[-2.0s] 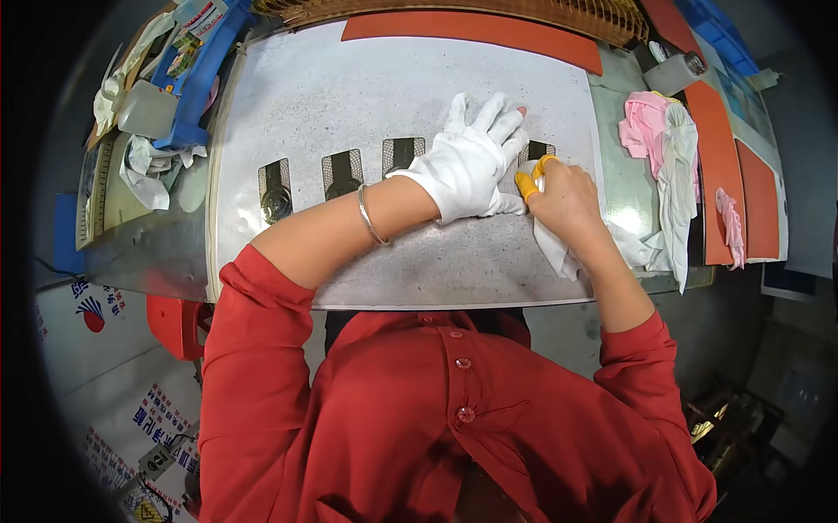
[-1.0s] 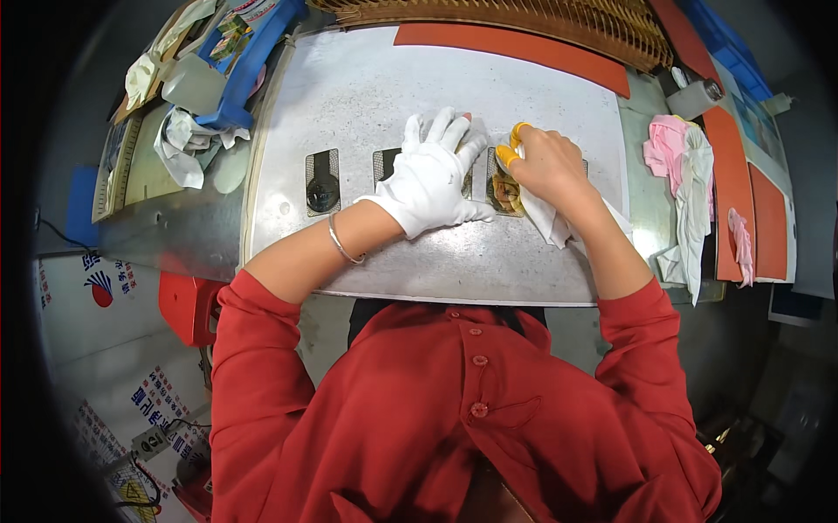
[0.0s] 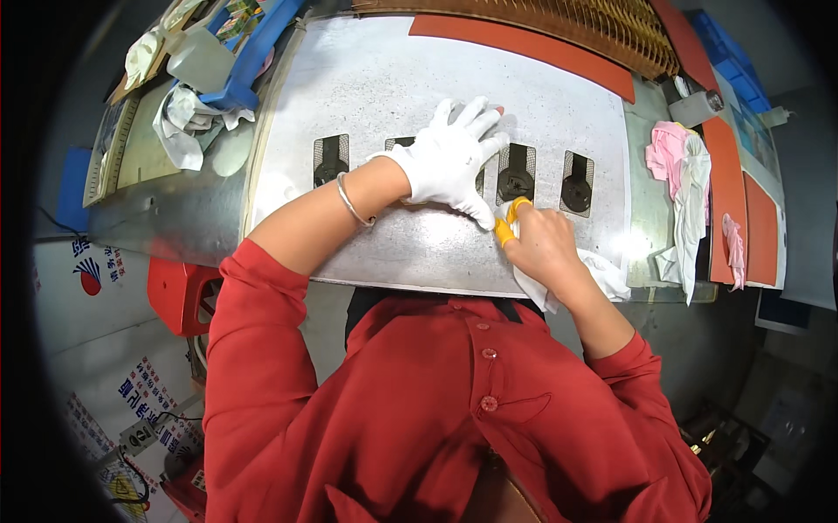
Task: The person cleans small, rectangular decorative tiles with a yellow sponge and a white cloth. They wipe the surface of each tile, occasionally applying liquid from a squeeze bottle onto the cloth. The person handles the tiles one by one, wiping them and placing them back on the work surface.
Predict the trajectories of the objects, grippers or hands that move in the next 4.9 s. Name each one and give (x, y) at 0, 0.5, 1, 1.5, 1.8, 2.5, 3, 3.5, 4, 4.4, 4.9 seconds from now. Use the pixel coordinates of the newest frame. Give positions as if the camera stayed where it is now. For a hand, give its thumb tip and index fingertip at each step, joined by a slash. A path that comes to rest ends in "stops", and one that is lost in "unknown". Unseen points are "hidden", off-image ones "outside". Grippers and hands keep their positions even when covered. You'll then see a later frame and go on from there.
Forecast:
round gray pad with white cloth: (526, 268) (502, 195) (493, 233) (494, 273) (463, 197) (448, 258) (423, 206) (391, 181) (382, 224) (389, 277) (596, 303)
left hand: (482, 221)/(500, 132) (443, 202)/(439, 127) (447, 194)/(452, 128) (417, 213)/(423, 121) (393, 205)/(380, 132) (389, 214)/(393, 133) (322, 208)/(305, 132) (329, 201)/(310, 132) (325, 205)/(318, 135) (324, 212)/(316, 128) (334, 198)/(333, 133)
right hand: (503, 225)/(521, 225) (467, 139)/(480, 131) (464, 182)/(478, 177) (459, 225)/(476, 215) (415, 144)/(432, 135) (409, 207)/(426, 203) (365, 159)/(382, 145) (342, 139)/(355, 131) (342, 185)/(357, 176) (358, 257)/(376, 244) (601, 251)/(602, 251)

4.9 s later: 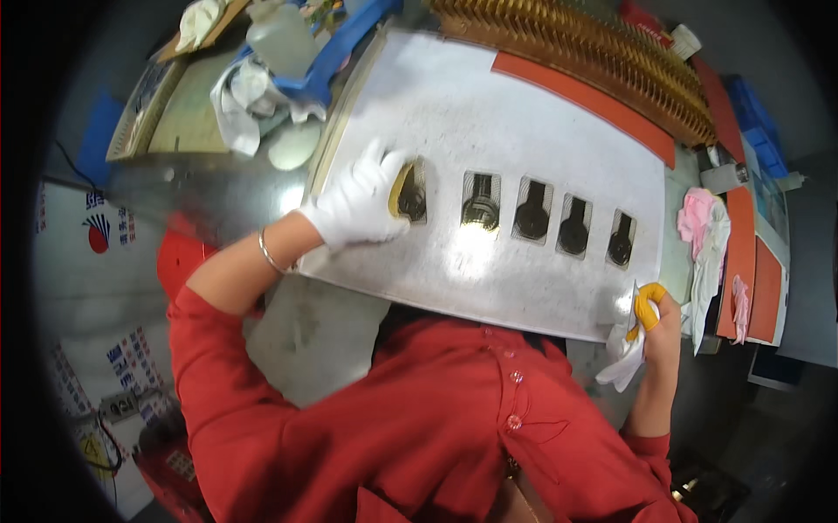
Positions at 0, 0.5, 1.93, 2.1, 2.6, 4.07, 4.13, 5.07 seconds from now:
rectangular gold patterned tile: (411, 191) outside hidden hidden hidden hidden hidden hidden
rectangular gold patterned tile: (481, 201) (481, 201) (483, 204) (483, 206) outside hidden hidden hidden
rectangular gold patterned tile: (533, 211) (533, 211) (533, 211) (533, 211) (533, 211) (533, 211) (535, 208) (534, 231)
round gray pad with white cloth: (625, 344) (636, 329) stops
left hand: (400, 217)/(411, 152) outside (464, 229)/(488, 158) (469, 234)/(487, 166) outside (508, 235)/(540, 164) (509, 234)/(541, 168) (523, 271)/(543, 195)
right hand: (635, 299)/(634, 298) (669, 295)/(666, 295) (676, 288)/(671, 284) stops

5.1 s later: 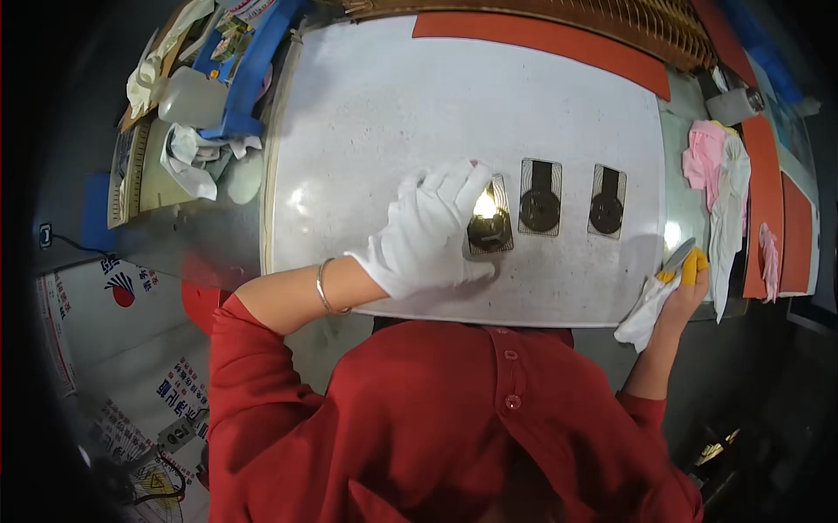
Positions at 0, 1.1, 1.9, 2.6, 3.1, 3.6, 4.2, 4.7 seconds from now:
rectangular gold patterned tile: (540, 197) (540, 197) (540, 197) (550, 214) outside hidden hidden hidden
left hand: (487, 261)/(493, 172) outside (516, 216)/(543, 113) (537, 244)/(550, 172) outside outside (585, 226)/(610, 144) (593, 241)/(614, 177)
right hand: (688, 257)/(684, 250) (687, 269)/(684, 266) (681, 259)/(677, 254) (677, 255)/(673, 251) (685, 263)/(680, 262) (689, 273)/(685, 271) (678, 258)/(673, 252) (673, 252)/(671, 245)

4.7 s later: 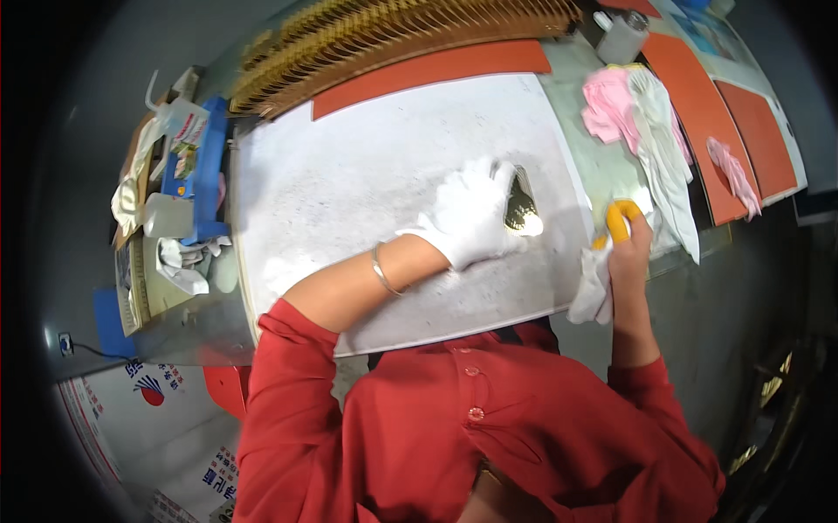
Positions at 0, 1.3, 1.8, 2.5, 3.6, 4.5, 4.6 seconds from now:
rectangular gold patterned tile: hidden hidden hidden hidden (379, 235) (344, 246) (344, 246)
round gray pad with white cloth: (592, 277) (619, 282) (621, 280) (606, 278) (600, 275) (610, 274) (608, 274)
left hand: (515, 235)/(511, 168) (252, 68)/(255, 24) (284, 63)/(283, 17) (223, 39)/(214, 13) (382, 259)/(395, 175) (327, 192)/(350, 185) (317, 203)/(350, 184)
right hand: (609, 212)/(608, 206) (641, 221)/(637, 219) (643, 223)/(641, 218) (633, 218)/(630, 213) (621, 208)/(615, 207) (632, 211)/(626, 203) (632, 209)/(626, 201)

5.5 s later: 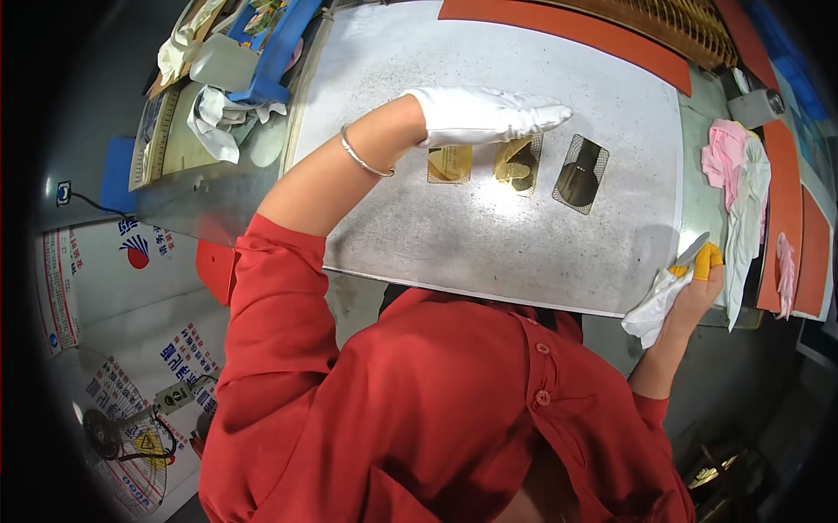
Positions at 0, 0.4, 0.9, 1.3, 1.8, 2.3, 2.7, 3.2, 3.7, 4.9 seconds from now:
round gray pad with white cloth: (657, 299) (656, 300) (654, 298) (653, 301) (683, 258) outside (264, 3) (254, 4) (474, 24) (730, 251)
left hand: (567, 125)/(544, 118) (585, 137)/(582, 122) (657, 169)/(633, 131) (691, 186)/(663, 152) (387, 118)/(361, 60) (248, 67)/(206, 73) (253, 59)/(229, 58) (252, 62)/(231, 63) (245, 44)/(211, 25) (752, 189)/(753, 178)
right hand: (703, 250)/(698, 243) (703, 250)/(698, 242) (701, 246)/(697, 241) (701, 249)/(697, 242) (715, 179)/(696, 164) outside outside outside outside (738, 219)/(743, 220)

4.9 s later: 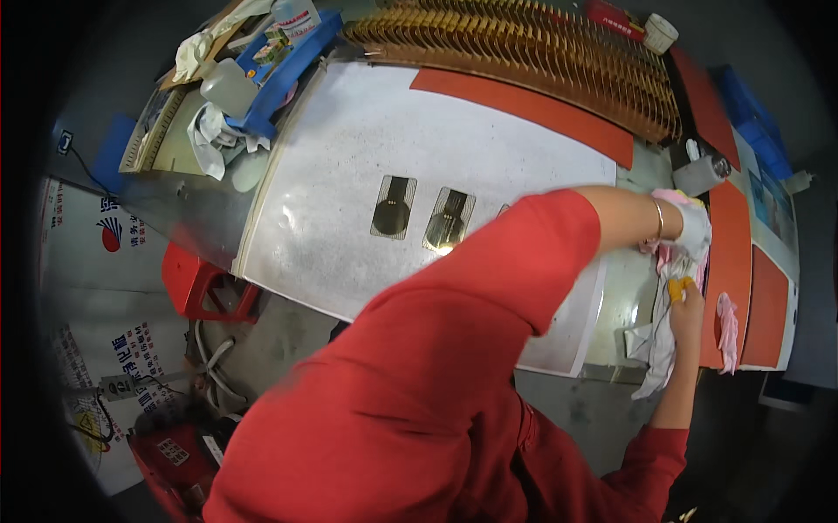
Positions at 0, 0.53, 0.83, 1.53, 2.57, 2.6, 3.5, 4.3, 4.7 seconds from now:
round gray pad with white cloth: (665, 314) (559, 306) (538, 278) (517, 310) (490, 272) (489, 266) (462, 318) (438, 236) (412, 268)
left hand: (690, 253)/(694, 242) (470, 256)/(498, 192) (484, 257)/(503, 188) (493, 258)/(514, 198) (425, 245)/(445, 170) (424, 244)/(442, 171) (424, 255)/(453, 179) (381, 233)/(384, 164) (372, 232)/(389, 168)
right hand: (674, 283)/(681, 283) (551, 247)/(563, 238) (529, 214)/(539, 208) (508, 241)/(526, 243) (475, 215)/(493, 211) (472, 205)/(488, 201) (446, 254)/(461, 253) (408, 178)/(422, 173) (391, 211)/(402, 209)

